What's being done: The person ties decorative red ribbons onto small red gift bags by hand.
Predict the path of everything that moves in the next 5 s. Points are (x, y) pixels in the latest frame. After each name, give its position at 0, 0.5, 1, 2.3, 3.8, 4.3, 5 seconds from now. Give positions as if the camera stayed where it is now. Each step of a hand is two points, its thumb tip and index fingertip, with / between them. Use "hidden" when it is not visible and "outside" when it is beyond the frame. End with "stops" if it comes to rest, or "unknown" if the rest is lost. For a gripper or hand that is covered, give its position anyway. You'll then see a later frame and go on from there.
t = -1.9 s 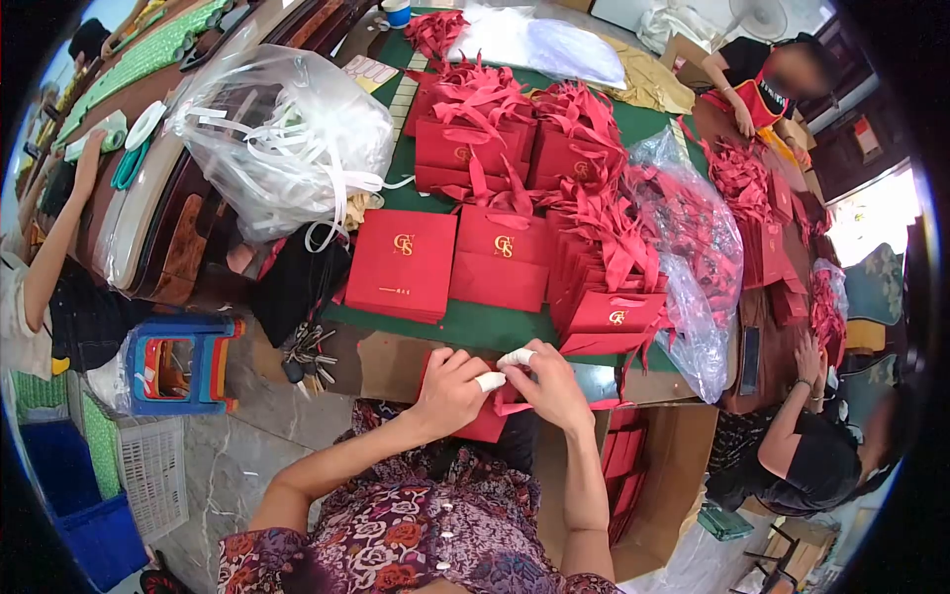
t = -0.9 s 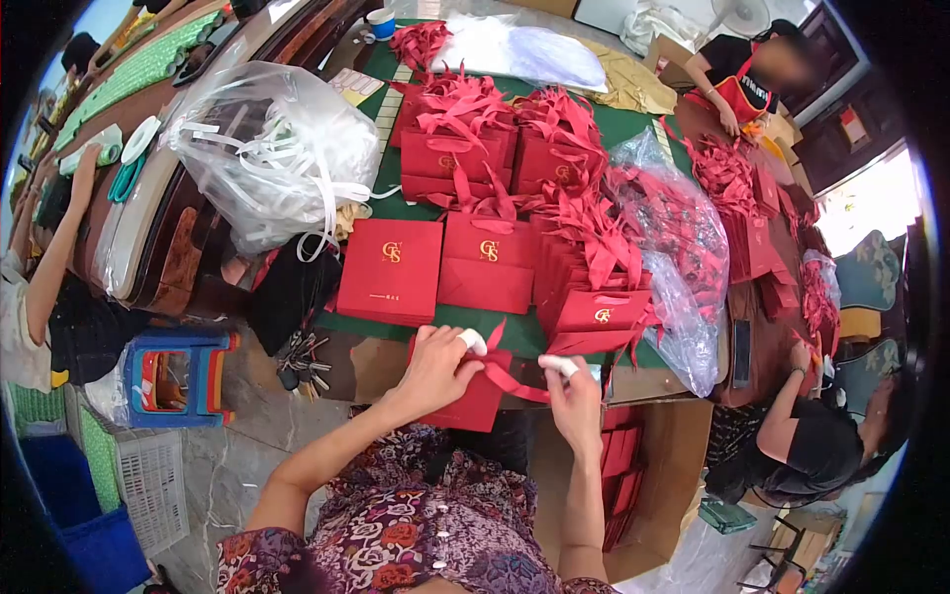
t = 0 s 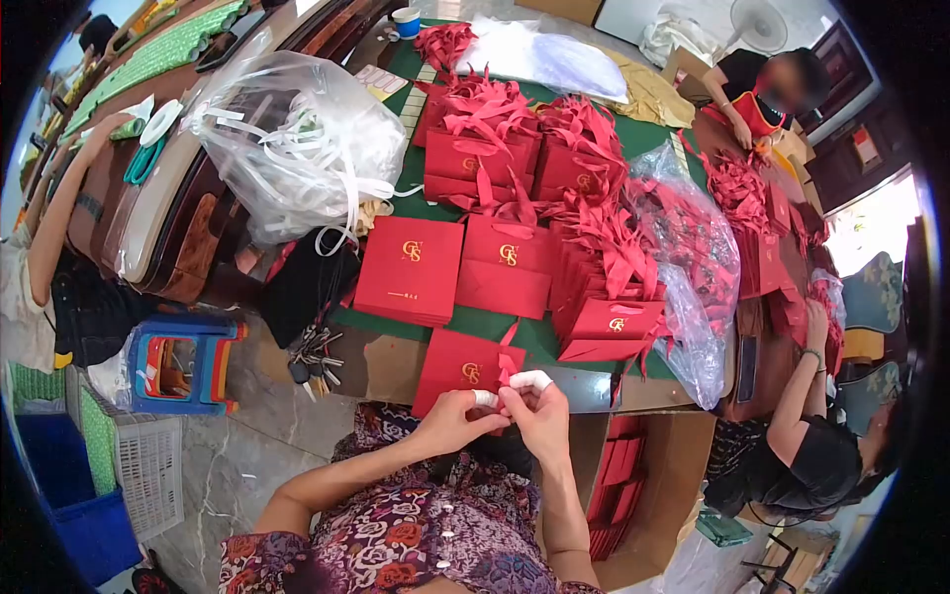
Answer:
red gift bag with gold logo: (466, 376) (466, 376) (468, 379) (473, 394) (482, 403) (488, 409) (476, 414)
red ribbon: (508, 365) (506, 369) (510, 368) (534, 390) (503, 380) (507, 428) (494, 421)
left hand: (504, 423)/(507, 406) (492, 395)/(510, 407) (440, 382)/(429, 351) (451, 370)/(461, 354) (476, 384)/(468, 367) (475, 388)/(473, 375) (476, 359)/(458, 357)
right hand: (503, 391)/(508, 383) (498, 421)/(502, 408) (513, 409)/(521, 399) (475, 371)/(481, 363) (497, 361)/(498, 354) (483, 369)/(484, 365) (494, 332)/(491, 331)

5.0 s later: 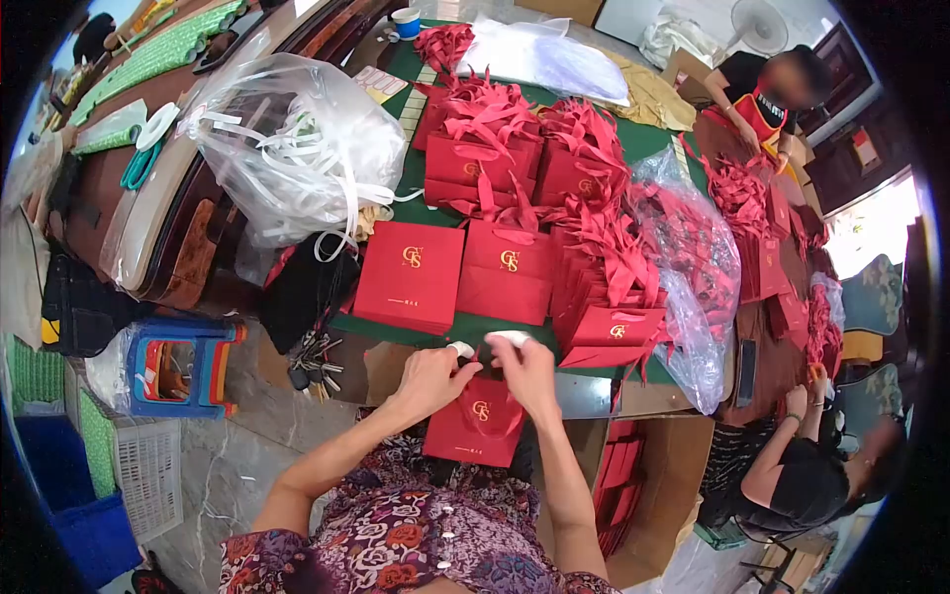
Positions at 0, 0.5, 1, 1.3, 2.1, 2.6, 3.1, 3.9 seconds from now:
red gift bag with gold logo: (477, 420) (476, 420) (484, 418) (491, 418) (459, 412) (496, 390) (486, 393) (484, 379)
red ribbon: (494, 428) (494, 431) (502, 431) (505, 378) (478, 335) (488, 318) stops
red ribbon: (619, 385) (619, 385) (619, 385) (619, 385) (619, 385) (619, 385) (620, 391) (577, 403)
left hand: (477, 366)/(459, 364) (483, 368)/(477, 361) (492, 374)/(487, 367) (483, 404)/(484, 354) (452, 381)/(450, 348) (491, 434)/(501, 395) (479, 426)/(494, 400) (515, 411)/(517, 398)
right hand: (495, 339)/(492, 338) (510, 357)/(517, 355) (505, 366)/(500, 357) (530, 364)/(526, 360) (445, 470)/(474, 408) (491, 430)/(492, 417) (611, 407)/(617, 408) (518, 413)/(527, 401)

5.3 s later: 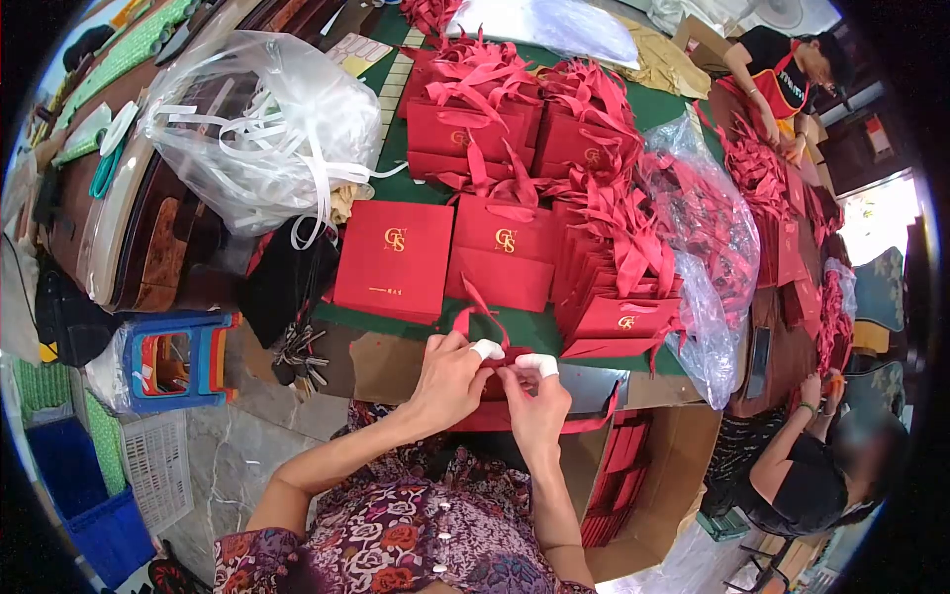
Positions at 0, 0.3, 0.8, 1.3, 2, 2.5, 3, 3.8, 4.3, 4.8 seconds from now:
red gift bag with gold logo: (488, 394) (492, 396) (486, 413) (497, 418) (485, 400) (464, 387) (464, 387) (461, 396) stops
red ribbon: (475, 310) (477, 313) (485, 325) (480, 350) (472, 315) stops
red ribbon: (572, 425) (584, 421) (508, 410) (522, 397) (512, 383) (507, 410) (495, 382) (507, 350) stops
left hand: (489, 371)/(498, 353) (493, 377)/(499, 360) (495, 402)/(500, 393) (503, 419)/(502, 407) (497, 377)/(498, 357) (492, 435)/(508, 436) (493, 418)/(511, 424) (443, 366)/(444, 345) (436, 372)/(439, 364) (446, 375)/(447, 363)
right hand: (504, 371)/(516, 364) (516, 372)/(524, 366) (511, 389)/(508, 380) (540, 363)/(544, 361) (529, 422)/(538, 413) (520, 389)/(529, 385) (477, 452)/(469, 447) (463, 371)/(468, 363) (458, 377)/(464, 372) (465, 383)/(473, 378)

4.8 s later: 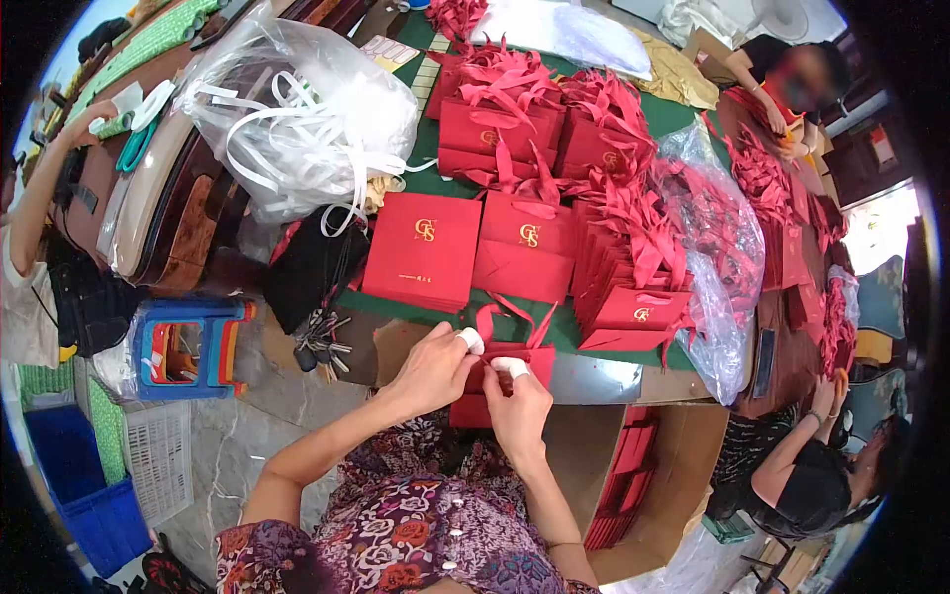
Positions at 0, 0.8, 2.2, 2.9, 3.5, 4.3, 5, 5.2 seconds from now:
red gift bag with gold logo: (487, 388) (491, 404) (499, 407) (495, 410) (510, 318) (527, 257) (529, 265) (529, 265)
red ribbon: (496, 309) (492, 337) (498, 326) (498, 348) hidden hidden hidden hidden
red ribbon: (536, 337) (517, 372) (518, 378) (536, 352) (529, 242) (530, 198) stops
red gift bag with gold logo: (423, 248) (423, 248) (423, 248) (423, 248) (423, 248) (423, 248) (419, 252) (425, 279)
left hand: (471, 361)/(472, 350) (484, 387)/(482, 376) (508, 359)/(502, 351) (473, 401)/(469, 376) (479, 287)/(479, 255) (483, 261)/(459, 202) (408, 327)/(374, 278) (414, 356)/(385, 312)
right hand: (489, 369)/(497, 365) (496, 366)/(497, 364) (519, 354)/(517, 341) (567, 326)/(564, 322) (590, 367)/(599, 345) (506, 312)/(524, 276) (458, 300)/(480, 286) (478, 327)/(491, 314)

